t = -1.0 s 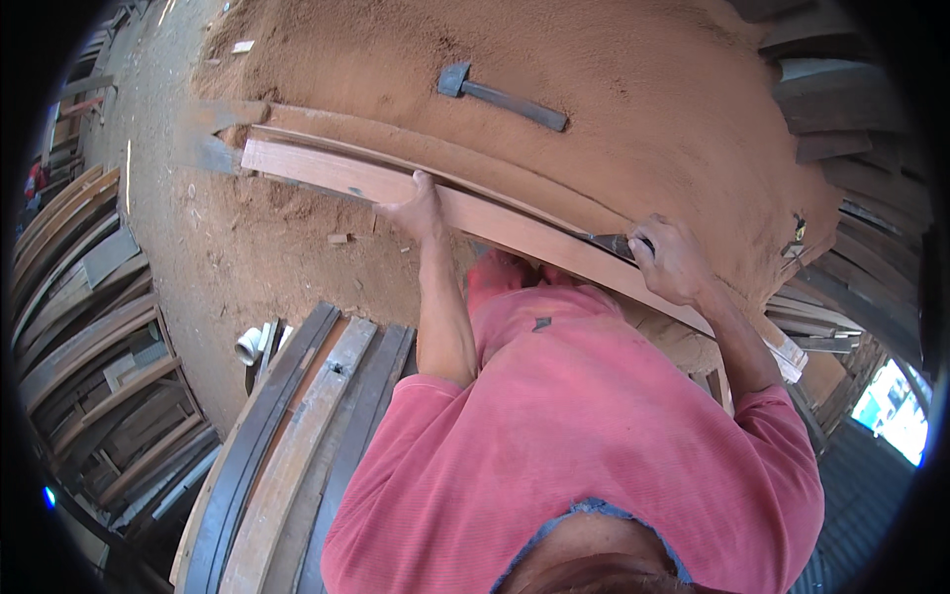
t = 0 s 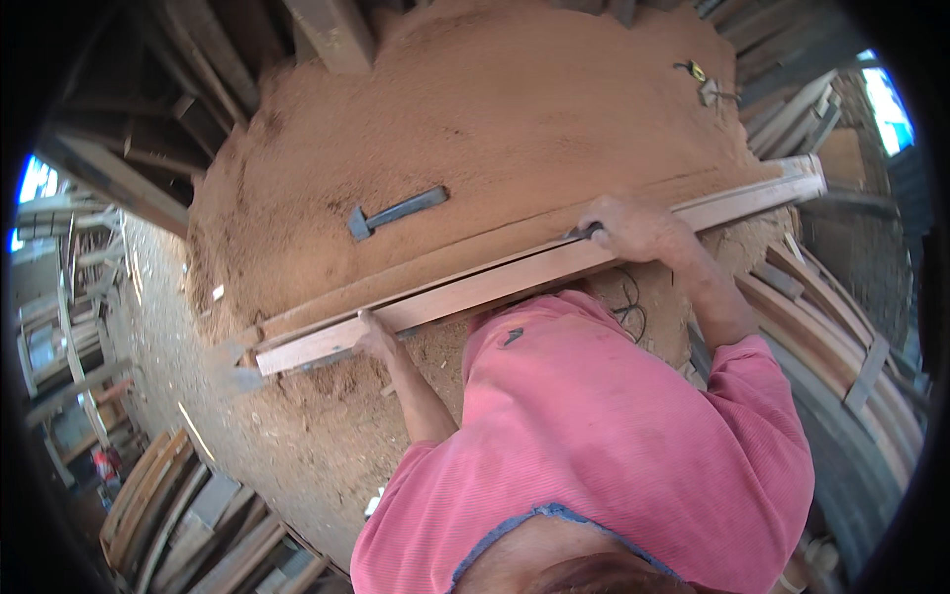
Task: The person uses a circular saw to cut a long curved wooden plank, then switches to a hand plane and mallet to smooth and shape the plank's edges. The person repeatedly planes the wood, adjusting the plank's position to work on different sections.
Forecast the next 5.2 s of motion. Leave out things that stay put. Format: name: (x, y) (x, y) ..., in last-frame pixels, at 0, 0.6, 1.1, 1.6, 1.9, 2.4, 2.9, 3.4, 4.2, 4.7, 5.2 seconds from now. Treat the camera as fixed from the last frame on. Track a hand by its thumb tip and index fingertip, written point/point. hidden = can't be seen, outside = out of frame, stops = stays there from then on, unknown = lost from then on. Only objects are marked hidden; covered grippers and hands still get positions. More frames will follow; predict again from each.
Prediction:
long wooden plank: (505, 279) (551, 267) (574, 258) (566, 264) (569, 263) (570, 268) (580, 259) (587, 265) (574, 275) (575, 269) (572, 268)
dark-handled chisel: (585, 230) (673, 228) (667, 204) (666, 219) (665, 233) (661, 249) (656, 215) (661, 222) (661, 251) stops
left hand: (364, 307)/(363, 342) (491, 269)/(477, 266) (491, 265)/(474, 273) (498, 271)/(473, 261) (495, 278)/(463, 247) (494, 286)/(459, 250) (495, 282)/(470, 263) (501, 281)/(478, 284) (494, 281)/(471, 283) stops
right hand: (605, 234)/(593, 229) (687, 242)/(679, 232) (679, 214)/(674, 213) (669, 240)/(672, 235) (678, 257)/(677, 245) (670, 284)/(680, 267) (673, 240)/(679, 239) (681, 252)/(685, 252) (674, 286)/(686, 277) (671, 296)/(683, 277) (671, 298)/(682, 283)

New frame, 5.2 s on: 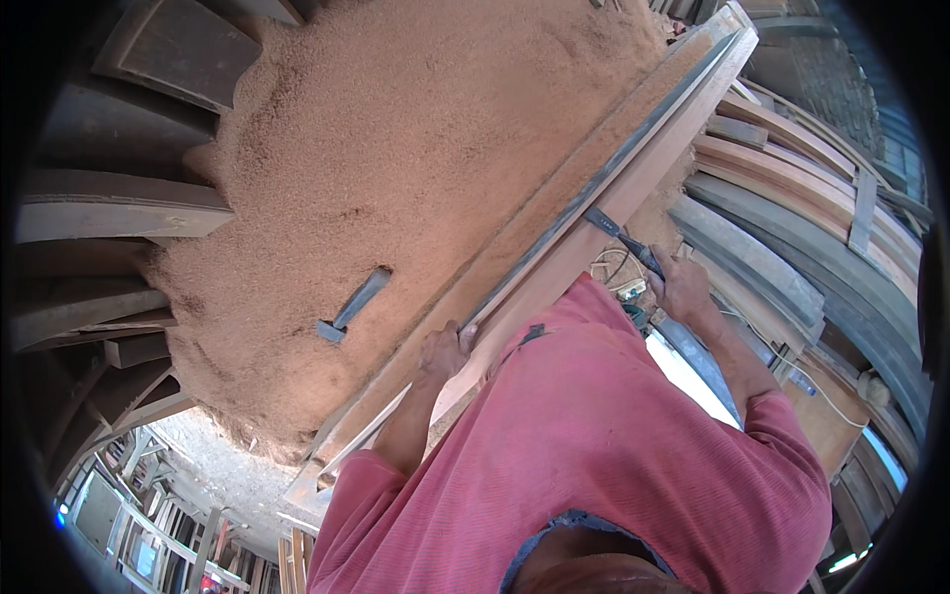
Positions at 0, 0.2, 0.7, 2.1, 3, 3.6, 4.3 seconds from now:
long wooden plank: (540, 272) (544, 271) (570, 243) (541, 224) (525, 279) (454, 345) (433, 384)
dark-handled chisel: (622, 238) (623, 237) (651, 193) (606, 116) (549, 102) (477, 148) (477, 148)
left hand: (473, 329)/(454, 332) (475, 329)/(455, 333) (475, 324)/(455, 327) (448, 299)/(442, 308) (496, 333)/(459, 325) (399, 437)/(403, 418) (397, 425)/(417, 401)
right hand: (651, 276)/(656, 251) (654, 274)/(658, 253) (664, 239)/(672, 227) (603, 148)/(614, 145) (566, 122)/(578, 110) (403, 360)/(404, 340) (383, 433)/(384, 407)

